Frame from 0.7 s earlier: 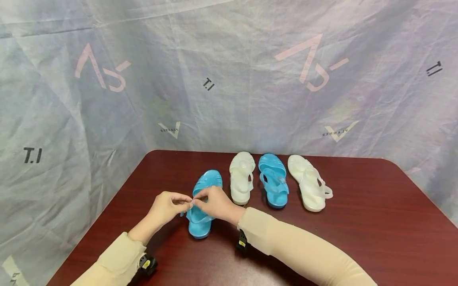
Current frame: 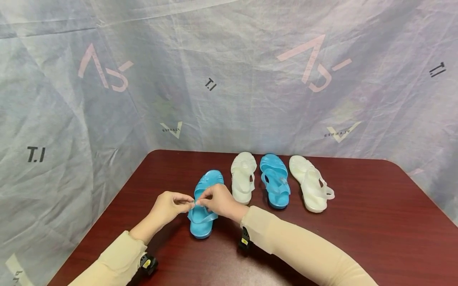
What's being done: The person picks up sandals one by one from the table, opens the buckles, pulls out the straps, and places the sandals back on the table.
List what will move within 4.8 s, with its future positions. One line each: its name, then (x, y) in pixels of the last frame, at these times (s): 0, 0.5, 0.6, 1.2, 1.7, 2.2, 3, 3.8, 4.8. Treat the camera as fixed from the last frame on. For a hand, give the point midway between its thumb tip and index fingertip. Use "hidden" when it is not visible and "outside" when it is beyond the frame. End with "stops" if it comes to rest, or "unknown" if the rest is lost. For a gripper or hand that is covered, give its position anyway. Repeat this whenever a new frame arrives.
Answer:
left hand: (194, 204) (192, 203) (192, 203) (192, 203) (190, 203) (188, 213) (191, 220) stops
right hand: (197, 204) (202, 205) (202, 205) (209, 204) (219, 192) (223, 200) (215, 218) (211, 223) (212, 222)

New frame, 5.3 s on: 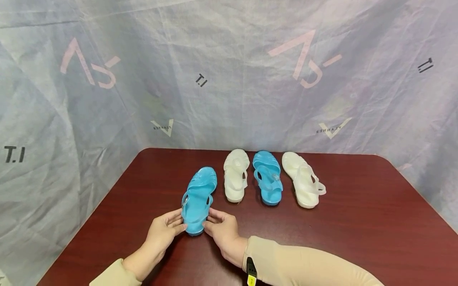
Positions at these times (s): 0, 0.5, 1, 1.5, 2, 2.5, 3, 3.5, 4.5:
blue jelly sandal: (199, 200) (200, 195) (200, 194) (200, 194) (200, 193) (201, 192) (201, 191) stops
left hand: (186, 218) (187, 212) (187, 210) (187, 210) (187, 208) (188, 207) (188, 206) (188, 204) (189, 202)
right hand: (205, 217) (206, 212) (207, 210) (206, 209) (207, 208) (207, 207) (208, 206) (208, 204) (208, 201)

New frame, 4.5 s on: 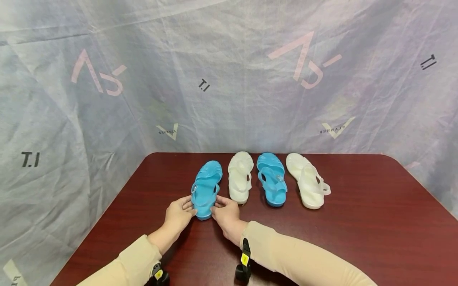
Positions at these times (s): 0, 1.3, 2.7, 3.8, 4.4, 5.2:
blue jelly sandal: (206, 190) (207, 187) (209, 182) stops
left hand: (194, 203) (195, 200) (197, 194) (200, 194) (200, 180) (216, 167)
right hand: (213, 203) (214, 199) (217, 192) (215, 192) (214, 178) (224, 167)

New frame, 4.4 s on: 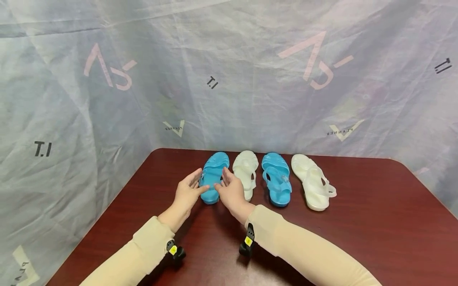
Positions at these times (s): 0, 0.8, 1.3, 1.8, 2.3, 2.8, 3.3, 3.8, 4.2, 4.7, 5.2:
left hand: (205, 177) (222, 165) (232, 163) (245, 164) (257, 166) (263, 167) (268, 171) (270, 178) (275, 184) stops
right hand: (219, 175) (230, 165) (248, 163) (264, 164) (273, 165) (286, 165) (289, 171) (287, 178) (287, 181) stops

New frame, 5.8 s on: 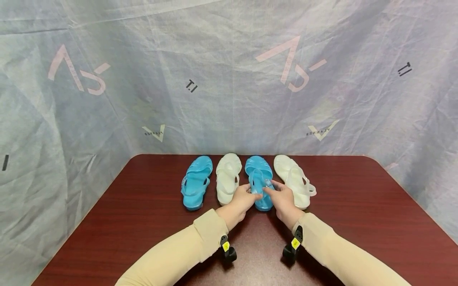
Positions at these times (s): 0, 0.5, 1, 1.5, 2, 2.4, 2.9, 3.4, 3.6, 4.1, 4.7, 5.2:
blue jelly sandal: (260, 184) (261, 185) (261, 186) (261, 187) (261, 189) (261, 190) (261, 191) (262, 194) (262, 195) (262, 197) (263, 200) (263, 204)
left hand: (258, 190) (258, 191) (258, 192) (259, 194) (259, 196) (259, 198) (259, 200) (259, 202) (259, 203) (259, 205) (259, 208) (260, 213)
right hand: (268, 185) (269, 187) (269, 188) (270, 190) (270, 192) (270, 192) (271, 195) (271, 197) (272, 198) (272, 201) (273, 202) (273, 207)

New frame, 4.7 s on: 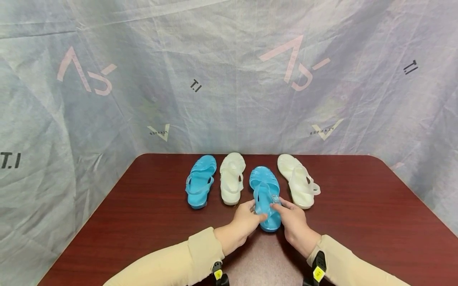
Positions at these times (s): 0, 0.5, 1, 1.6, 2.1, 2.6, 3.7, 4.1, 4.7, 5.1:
left hand: (263, 207) (263, 212) (265, 215) (263, 214) (265, 202) (272, 197) (279, 206) (282, 205) stops
right hand: (276, 201) (277, 205) (277, 209) (276, 209) (281, 212) (283, 213) stops

